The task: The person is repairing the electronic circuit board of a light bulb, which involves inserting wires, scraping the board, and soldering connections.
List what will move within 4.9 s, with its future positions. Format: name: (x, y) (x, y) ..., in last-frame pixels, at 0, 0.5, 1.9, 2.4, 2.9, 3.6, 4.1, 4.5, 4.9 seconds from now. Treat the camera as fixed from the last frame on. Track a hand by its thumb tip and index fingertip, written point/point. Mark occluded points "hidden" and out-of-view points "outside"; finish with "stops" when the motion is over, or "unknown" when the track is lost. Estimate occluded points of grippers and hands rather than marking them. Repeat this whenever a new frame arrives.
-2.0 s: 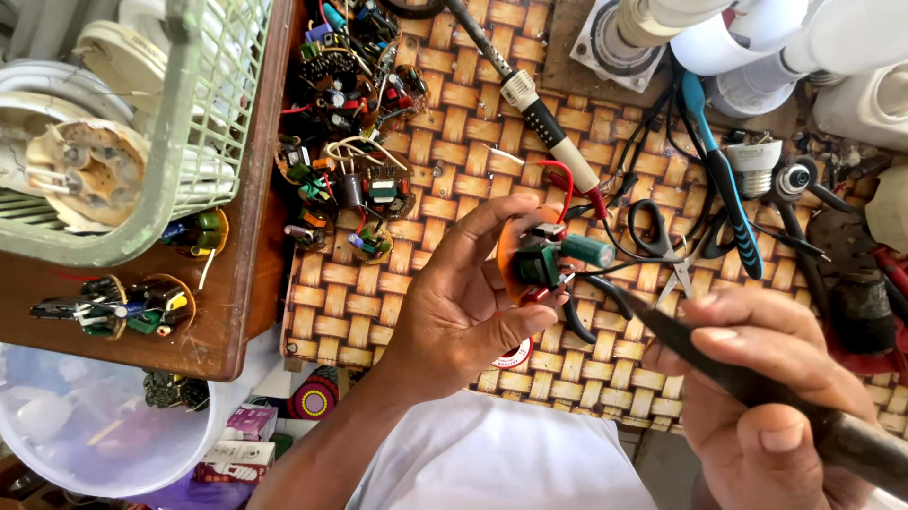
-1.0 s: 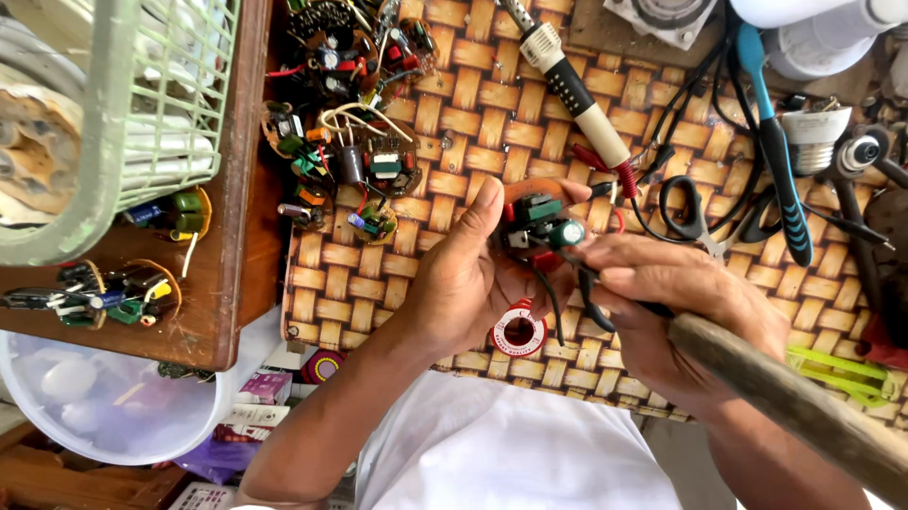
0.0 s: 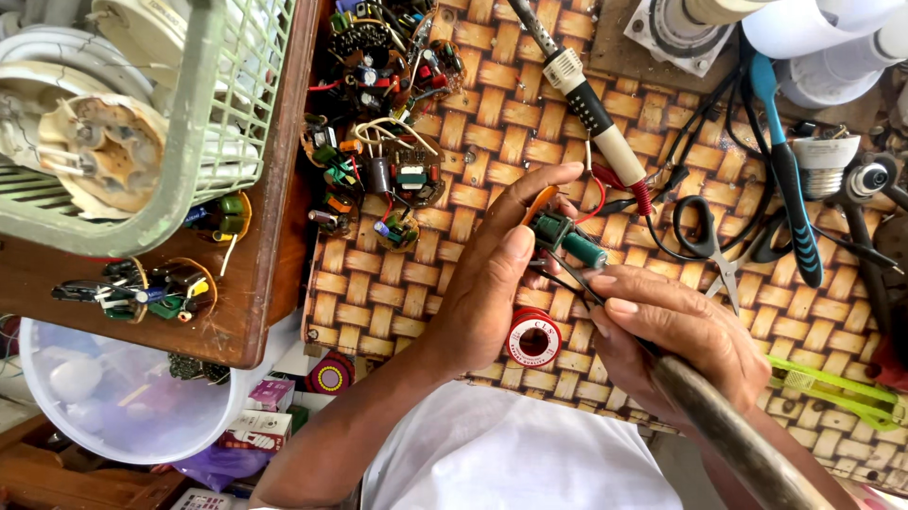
round circuit board with green capacitor and red and black wires: (548, 227) (549, 229) (554, 233) (520, 230) (509, 243) (568, 297) (620, 312) (609, 332) (598, 328)
knife with wooden handle: (672, 378) (652, 365) (666, 372) (817, 284) (808, 228) (796, 208) stops
left hand: (521, 229)/(574, 175) (527, 223)/(578, 185) (528, 211)/(593, 214) (478, 198)/(570, 189) (462, 212)/(546, 187) (519, 258)/(600, 236) (526, 334)/(540, 253) (598, 396)/(582, 330) (581, 378)/(559, 329)
right hand: (597, 311)/(619, 308) (578, 304)/(595, 300) (582, 315)/(599, 308) (842, 286)/(830, 267) (764, 269)/(801, 229) (549, 376)/(626, 265) (593, 381)/(680, 279) (571, 406)/(647, 296) (644, 419)/(658, 296)

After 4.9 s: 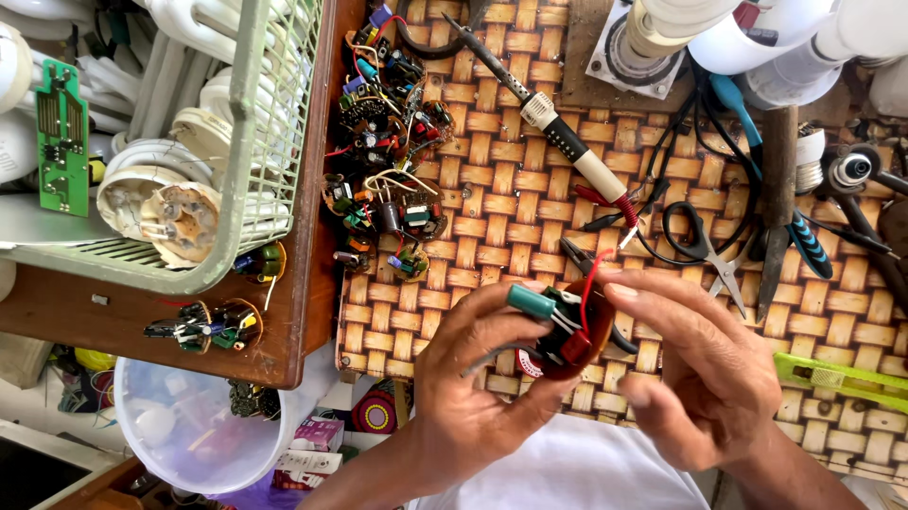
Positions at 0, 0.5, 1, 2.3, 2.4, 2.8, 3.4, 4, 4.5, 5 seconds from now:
round circuit board with green capacitor and red and black wires: (576, 326) (563, 316) (556, 308) (554, 295) (555, 294) (552, 288) (530, 267) (529, 278) stops
left hand: (568, 372)/(541, 329) (536, 356)/(540, 312) (511, 320)/(538, 305) (510, 305)/(533, 299) (512, 307)/(535, 294) (503, 285)/(521, 276) (485, 259)/(499, 268) (488, 274)/(506, 272) (493, 275)/(507, 265) (496, 278)/(509, 263)
right hand: (621, 402)/(626, 294) (575, 327)/(608, 280) (566, 315)/(591, 265) (584, 298)/(589, 253) (585, 299)/(590, 255) (588, 301)/(599, 257) (570, 292)/(582, 236) (543, 330)/(577, 251) (546, 321)/(578, 248) (549, 314)/(578, 262)

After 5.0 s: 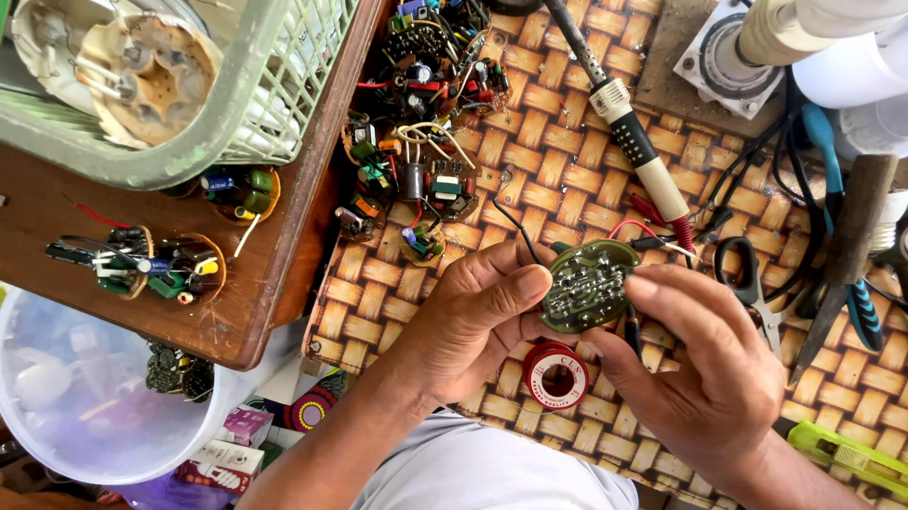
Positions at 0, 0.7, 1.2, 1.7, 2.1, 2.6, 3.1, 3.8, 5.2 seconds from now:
round circuit board with green capacitor and red and black wires: (587, 286) (599, 282) (605, 283) (619, 292) (613, 286) (624, 293) (624, 300) (632, 326) (617, 307)
left hand: (541, 279)/(551, 266) (563, 308)/(564, 276) (551, 293)/(581, 275) (585, 354)/(588, 295) (598, 352)/(573, 281) (639, 371)/(592, 293) (661, 379)/(609, 316) (647, 397)/(621, 366) (644, 363)/(614, 347)
right hand: (592, 335)/(647, 279) (594, 330)/(605, 303) (589, 336)/(615, 304) (595, 348)/(626, 304) (603, 356)/(629, 293) (628, 373)/(639, 310) (632, 365)/(621, 263) (645, 390)/(629, 363) (689, 337)/(608, 297)

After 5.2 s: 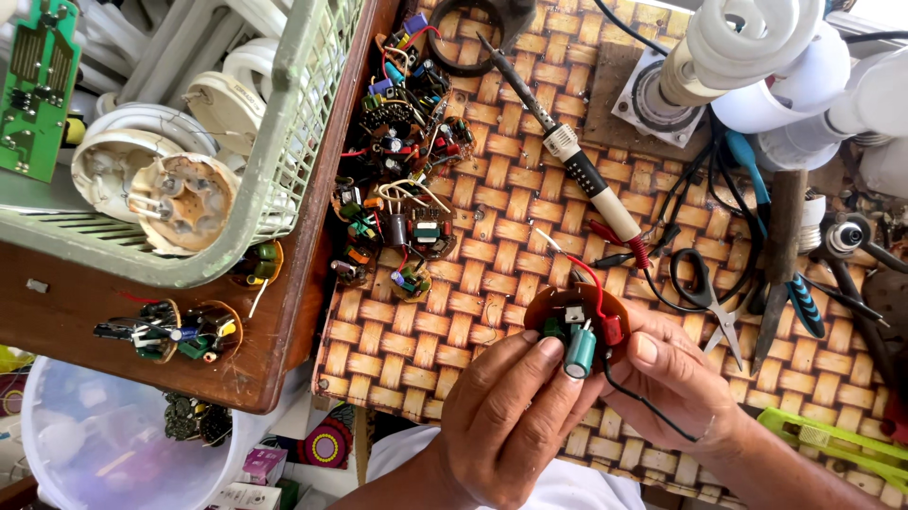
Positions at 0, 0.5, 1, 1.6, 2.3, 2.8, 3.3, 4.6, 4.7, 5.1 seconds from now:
round circuit board with green capacitor and red and black wires: (577, 330) (586, 335) (576, 350) (573, 354) (564, 350) (555, 339) (558, 331) (563, 309) stops
left hand: (602, 376)/(572, 367) (608, 398)/(576, 369) (589, 398)/(551, 354) (554, 403)/(544, 356) (527, 382)/(537, 349) (515, 358)/(536, 335) (512, 346)/(537, 333) (516, 317)/(541, 312) (516, 317)/(542, 310) (518, 321)/(547, 306)
right hand: (640, 349)/(574, 319) (646, 373)/(598, 350) (618, 376)/(583, 366) (616, 385)/(585, 370) (604, 388)/(579, 365) (599, 347)/(603, 321) (600, 349)/(608, 317) (608, 326)/(621, 302) stops

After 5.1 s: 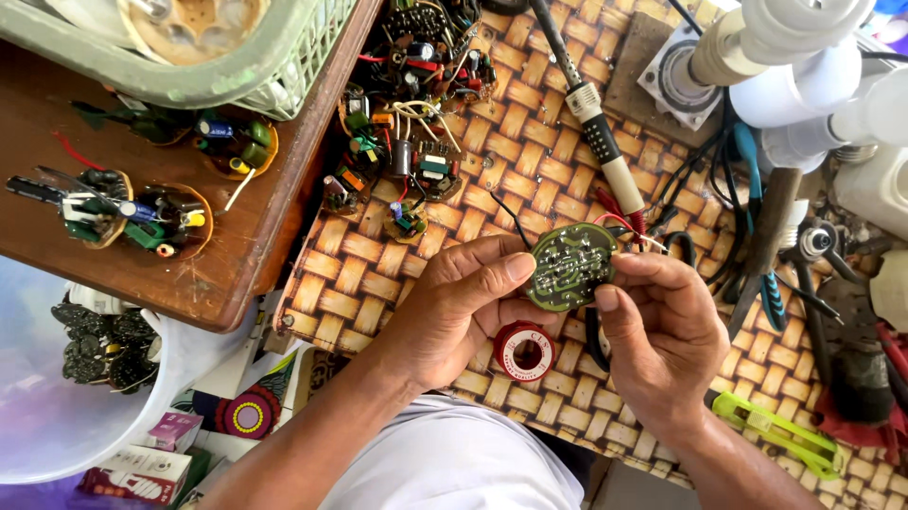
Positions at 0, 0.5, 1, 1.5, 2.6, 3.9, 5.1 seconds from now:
round circuit board with green capacitor and red and black wires: (570, 266) (569, 269) (567, 270) (573, 274) (576, 281) (528, 257) (501, 222)
soldering iron with cream and black handle: (597, 133) (597, 133) (597, 133) (597, 133) (597, 133) (602, 131) (694, 338)
left hand: (529, 267)/(556, 259) (530, 266)/(544, 269) (525, 263)/(545, 268) (532, 290)/(553, 263) (532, 279)/(552, 266) (482, 271)/(494, 265) (452, 246)/(479, 225)
right hand: (607, 292)/(622, 267) (606, 294)/(624, 267) (594, 300)/(620, 274) (595, 306)/(621, 282) (604, 317)/(627, 281) (660, 202)/(662, 181) (664, 354)/(694, 306)

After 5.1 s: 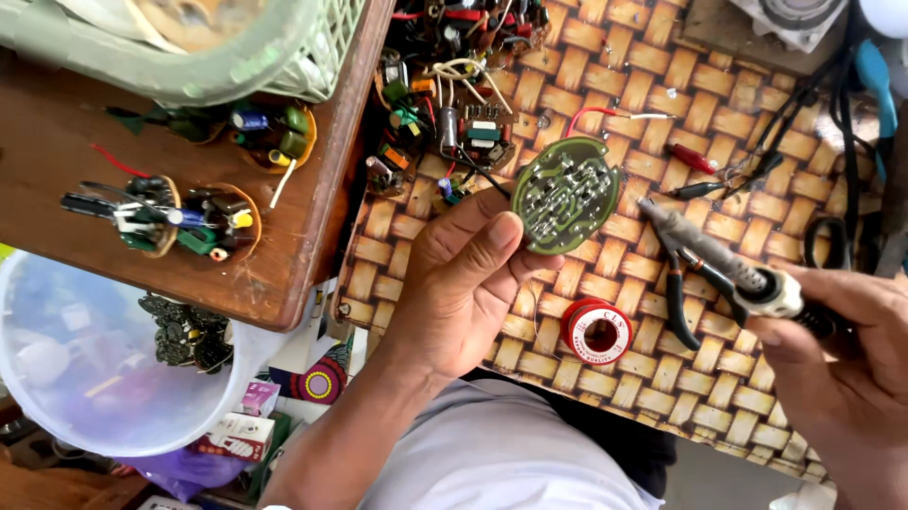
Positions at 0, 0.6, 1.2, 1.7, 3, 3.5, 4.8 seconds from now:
round circuit board with green capacitor and red and black wires: (566, 195) (568, 195) (574, 201) (578, 200) (590, 214) stops
soldering iron with cream and black handle: (797, 307) (763, 312) (763, 315) (761, 310) (788, 328) (791, 334) (782, 324)
left hand: (511, 229)/(539, 201) (511, 229)/(547, 195) (521, 237)/(547, 202) (527, 234)/(562, 197) (535, 242)/(565, 218) stops
right hand: (765, 330)/(804, 273) (718, 327)/(761, 284) (707, 311)/(755, 286) (708, 303)/(757, 288) (723, 327)/(799, 301) (724, 334)/(806, 314) (731, 339)/(807, 313)

